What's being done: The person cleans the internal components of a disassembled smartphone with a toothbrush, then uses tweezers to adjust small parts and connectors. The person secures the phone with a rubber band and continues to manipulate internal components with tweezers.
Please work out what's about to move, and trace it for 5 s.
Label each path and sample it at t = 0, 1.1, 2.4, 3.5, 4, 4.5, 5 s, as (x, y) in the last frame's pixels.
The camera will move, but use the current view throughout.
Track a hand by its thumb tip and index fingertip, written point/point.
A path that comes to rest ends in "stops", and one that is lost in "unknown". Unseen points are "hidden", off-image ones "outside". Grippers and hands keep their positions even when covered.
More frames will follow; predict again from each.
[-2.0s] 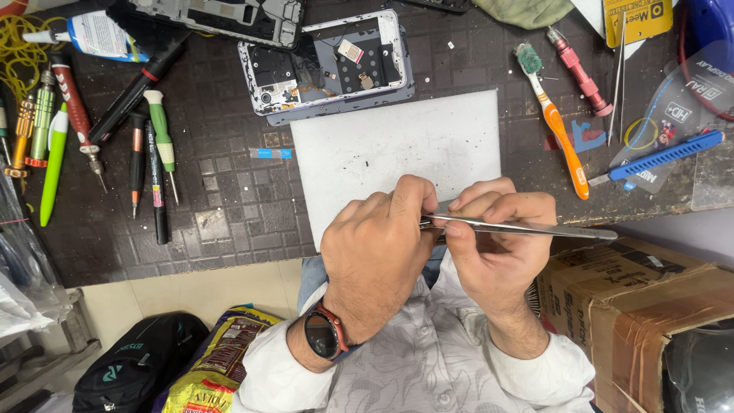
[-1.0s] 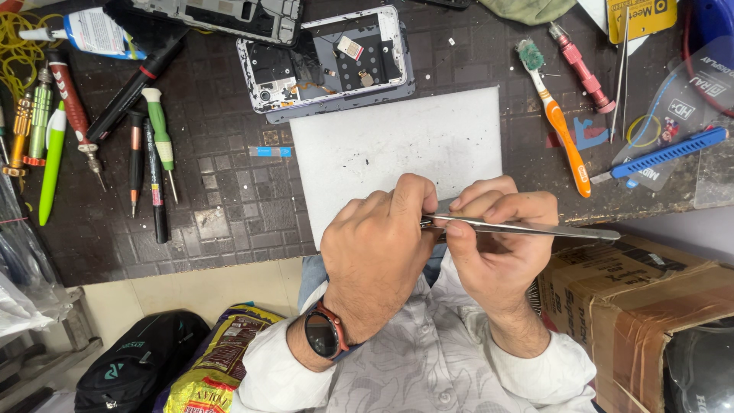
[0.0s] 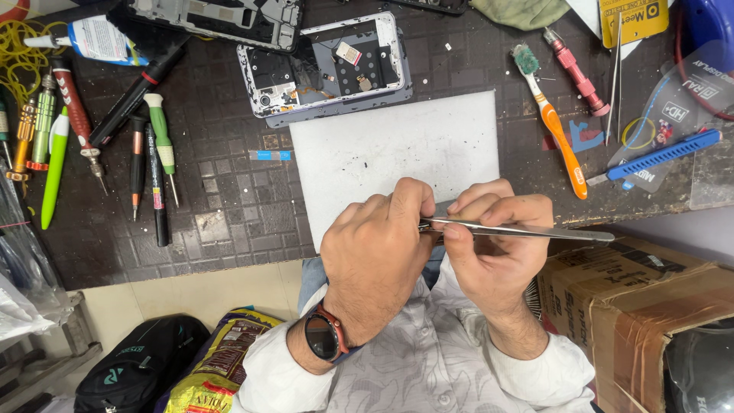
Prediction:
black smartphone with exposed battery: (434, 227) (434, 227) (434, 227) (434, 228) (434, 230) (445, 204) (389, 230)
long steel tweezers: (515, 229) (516, 231) (517, 231) (517, 232) (516, 232) (598, 211) (508, 210)
left hand: (430, 219)/(421, 205) (434, 220)/(420, 206) (430, 219)/(420, 207) (428, 220)/(421, 206) (432, 221)/(420, 207) (445, 217)/(425, 194) (368, 234)/(383, 194)
right hand: (445, 220)/(490, 214) (447, 218)/(491, 214) (445, 221)/(491, 214) (446, 221)/(491, 216) (445, 222)/(491, 214) (591, 207)/(577, 201) (505, 239)/(469, 246)

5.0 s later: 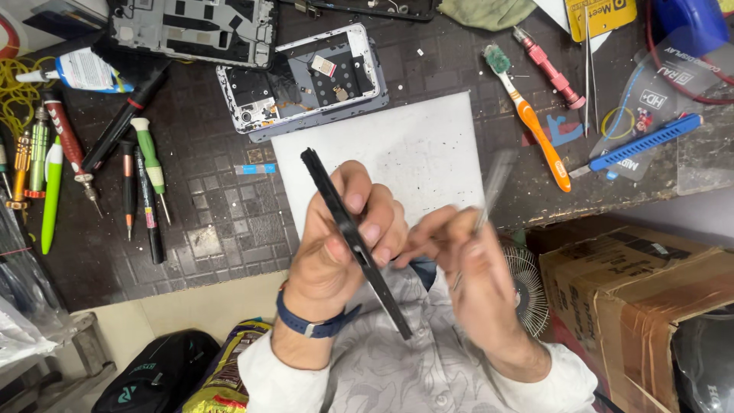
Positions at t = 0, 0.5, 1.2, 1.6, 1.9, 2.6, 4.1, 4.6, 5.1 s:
black smartphone with exposed battery: (357, 243) (361, 270) (405, 242) (392, 211) (382, 220) (370, 223) (329, 255) (347, 247) (354, 236)
long steel tweezers: (484, 213) (424, 240) (458, 228) (480, 226) (456, 250) (467, 231) (443, 375) (467, 368) (463, 289)
left hand: (332, 249)/(353, 207) (337, 275)/(354, 214) (382, 213)/(382, 140) (351, 163)/(384, 151) (373, 169)/(385, 168) (319, 168)/(344, 157) (280, 198)/(299, 196) (286, 199)/(314, 190) (295, 191)/(324, 184)
right hand: (481, 243)/(451, 252) (409, 301)/(380, 242) (422, 279)/(443, 263) (411, 263)/(448, 254) (403, 270)/(439, 269) (460, 268)/(445, 259) (383, 308)/(420, 332) (397, 304)/(441, 323) (385, 287)/(436, 284)

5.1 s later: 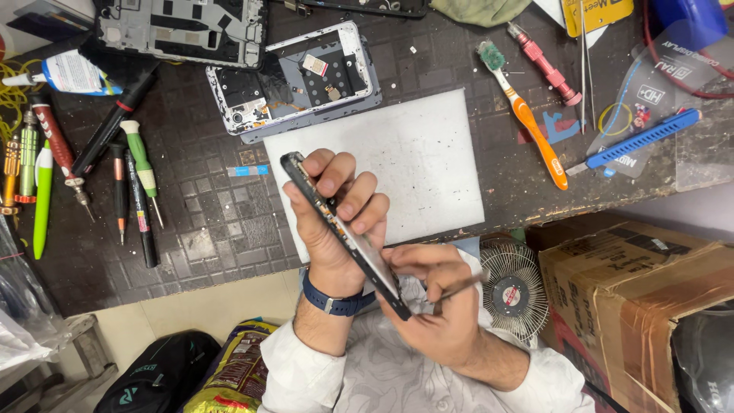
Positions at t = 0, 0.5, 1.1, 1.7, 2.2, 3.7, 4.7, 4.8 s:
black smartphone with exposed battery: (346, 236) (343, 252) (367, 206) (348, 201) (358, 200) (410, 225) (439, 223) (440, 230)
long steel tweezers: (454, 290) (438, 377) (486, 281) (472, 112) stops
yellow rubber band: (614, 119) (614, 119) (614, 119) (614, 119) (599, 115) (508, 170) (408, 243) (409, 250)
left hand: (285, 192)/(315, 183) (267, 218)/(347, 167) (376, 216)/(399, 159) (351, 217)/(381, 154) (358, 214)/(396, 158) (391, 247)/(453, 220) (400, 274)/(432, 217) (397, 265)/(432, 218)
right hand: (379, 286)/(430, 283) (380, 313)/(425, 327) (400, 302)/(454, 277) (589, 144)/(608, 132) (593, 138)/(603, 127) (571, 153)/(553, 155) (439, 301)/(426, 260) (433, 303)/(421, 266)

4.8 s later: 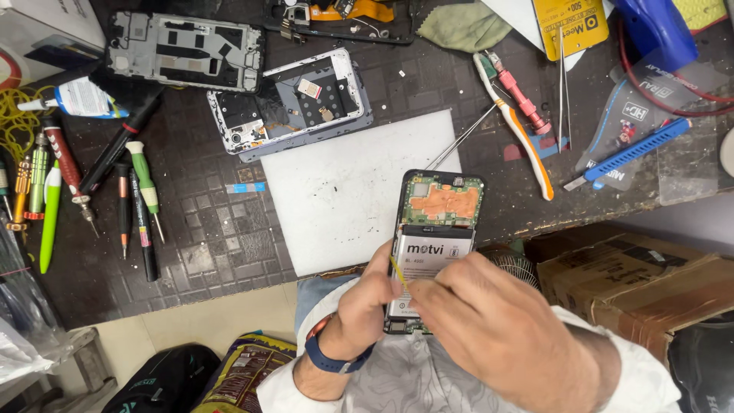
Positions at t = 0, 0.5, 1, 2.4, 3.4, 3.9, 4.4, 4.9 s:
black smartphone with exposed battery: (434, 245) (424, 238) (395, 227) (371, 242) (375, 235) (377, 238) (381, 230) (383, 229)
long steel tweezers: (460, 139) (460, 139) (460, 139) (460, 139) (420, 136) (445, 178) (429, 201) (431, 194)
yellow rubber band: (398, 271) (404, 282) (402, 266) (387, 274) (378, 262) (374, 268) (381, 260) (384, 259)
left hand: (392, 280)/(426, 233) (382, 229)/(466, 234) (339, 226)/(428, 195) (326, 207)/(355, 180) (351, 184)/(373, 173) (361, 184)/(372, 163) (368, 182)/(374, 164) (372, 184)/(371, 160)
right hand: (425, 319)/(413, 284) (431, 303)/(426, 279) (396, 329)/(415, 263) (411, 314)/(440, 249) (428, 168)/(446, 166) (445, 198)/(440, 185) (418, 223)/(414, 224) (421, 223)/(419, 230)

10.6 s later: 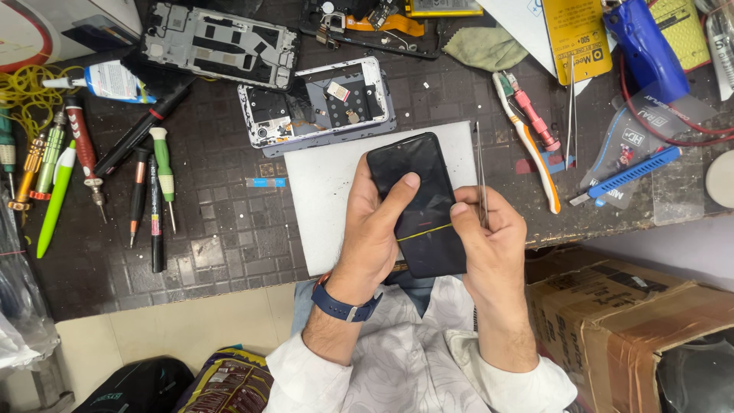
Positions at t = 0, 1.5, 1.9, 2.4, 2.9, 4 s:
black smartphone with exposed battery: (417, 206) (425, 201) (402, 213) (356, 231) (359, 237) (356, 227)
yellow rubber band: (424, 233) (427, 228) (407, 241) (361, 257) (368, 262) (370, 255)
left hand: (412, 178)/(403, 148) (408, 175)/(410, 151) (378, 174)/(395, 157) (344, 178)/(364, 194) (352, 179)/(362, 201) (346, 178)/(354, 196)
right hand: (457, 206)/(455, 196) (461, 199)/(450, 195) (477, 196)/(456, 203) (466, 197)/(450, 203) stops

